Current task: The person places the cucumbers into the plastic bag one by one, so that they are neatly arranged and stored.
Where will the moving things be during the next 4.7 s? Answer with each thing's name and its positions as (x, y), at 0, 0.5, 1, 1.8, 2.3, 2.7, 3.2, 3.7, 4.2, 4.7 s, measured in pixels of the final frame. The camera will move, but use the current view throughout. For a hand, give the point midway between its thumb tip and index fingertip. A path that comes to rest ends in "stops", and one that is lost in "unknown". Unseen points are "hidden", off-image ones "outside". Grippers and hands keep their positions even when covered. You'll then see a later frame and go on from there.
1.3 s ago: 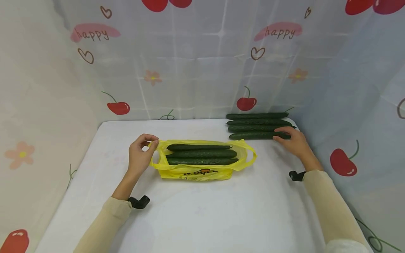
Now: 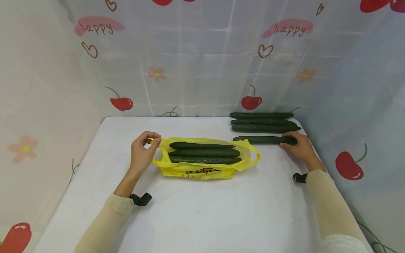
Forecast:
dark green cucumber: (268, 140) (268, 141) (271, 141) (271, 139) (272, 137) (269, 137) (256, 140) (239, 143) (218, 147) (210, 146)
right hand: (284, 139) (283, 141) (286, 145) (289, 144) (291, 144) (288, 145) (275, 146) (259, 146) (236, 148) (224, 147)

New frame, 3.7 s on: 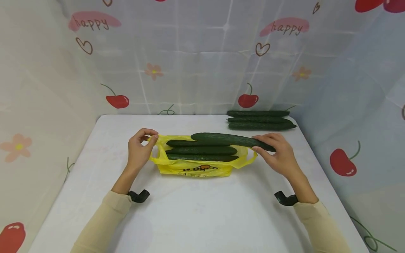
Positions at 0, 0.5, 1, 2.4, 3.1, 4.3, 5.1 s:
dark green cucumber: (237, 141) (216, 145) (208, 144) (199, 144) stops
right hand: (256, 144) (234, 145) (222, 145) (216, 143) (229, 144) (235, 148) (262, 123)

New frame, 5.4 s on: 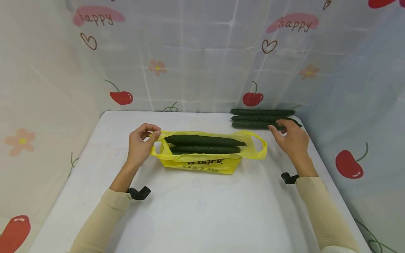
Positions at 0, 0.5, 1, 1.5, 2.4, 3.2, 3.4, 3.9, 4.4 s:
dark green cucumber: (266, 125) (266, 126) (267, 129) (267, 131) (266, 134) (268, 135) (270, 133) (274, 132) (275, 129)
right hand: (275, 125) (279, 128) (277, 130) (276, 132) (277, 135) (280, 138) (283, 136) (289, 138) (292, 136)

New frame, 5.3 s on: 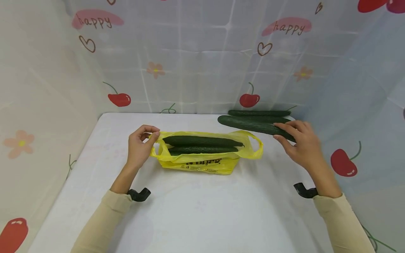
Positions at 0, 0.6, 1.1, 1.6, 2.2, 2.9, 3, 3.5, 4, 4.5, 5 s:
dark green cucumber: (261, 127) (241, 132) (227, 139) (216, 140) (204, 147) stops
right hand: (277, 133) (257, 134) (237, 139) (223, 139) (211, 146) (213, 146) (213, 147) (213, 145) (214, 148) (219, 147) (227, 139)

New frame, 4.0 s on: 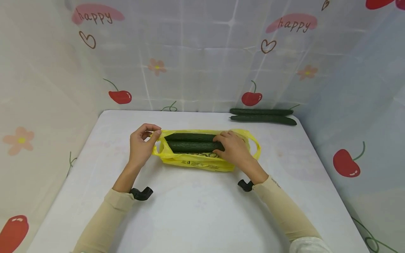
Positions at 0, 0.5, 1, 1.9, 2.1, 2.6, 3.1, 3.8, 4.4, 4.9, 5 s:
dark green cucumber: (263, 119) (263, 119) (263, 119) (263, 119) (263, 119) (263, 119) (263, 123) (263, 128) (264, 131) (266, 129) (266, 130)
right hand: (215, 147) (221, 146) (229, 138) (272, 121) (275, 121) (285, 122) (281, 123) (278, 129) (279, 135) (282, 135) (283, 136)

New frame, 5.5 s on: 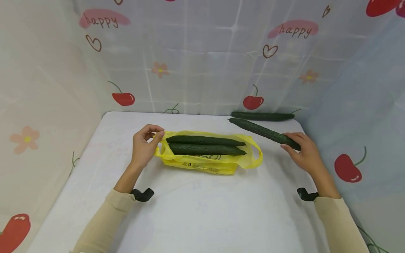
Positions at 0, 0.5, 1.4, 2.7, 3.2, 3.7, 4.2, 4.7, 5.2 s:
dark green cucumber: (267, 133) (258, 134) (224, 141) (203, 143) (203, 137) (205, 135) (205, 137) (207, 140) (208, 140)
right hand: (284, 141) (277, 142) (241, 144) (213, 144) (215, 136) (216, 135) (220, 137) (233, 138) (235, 145)

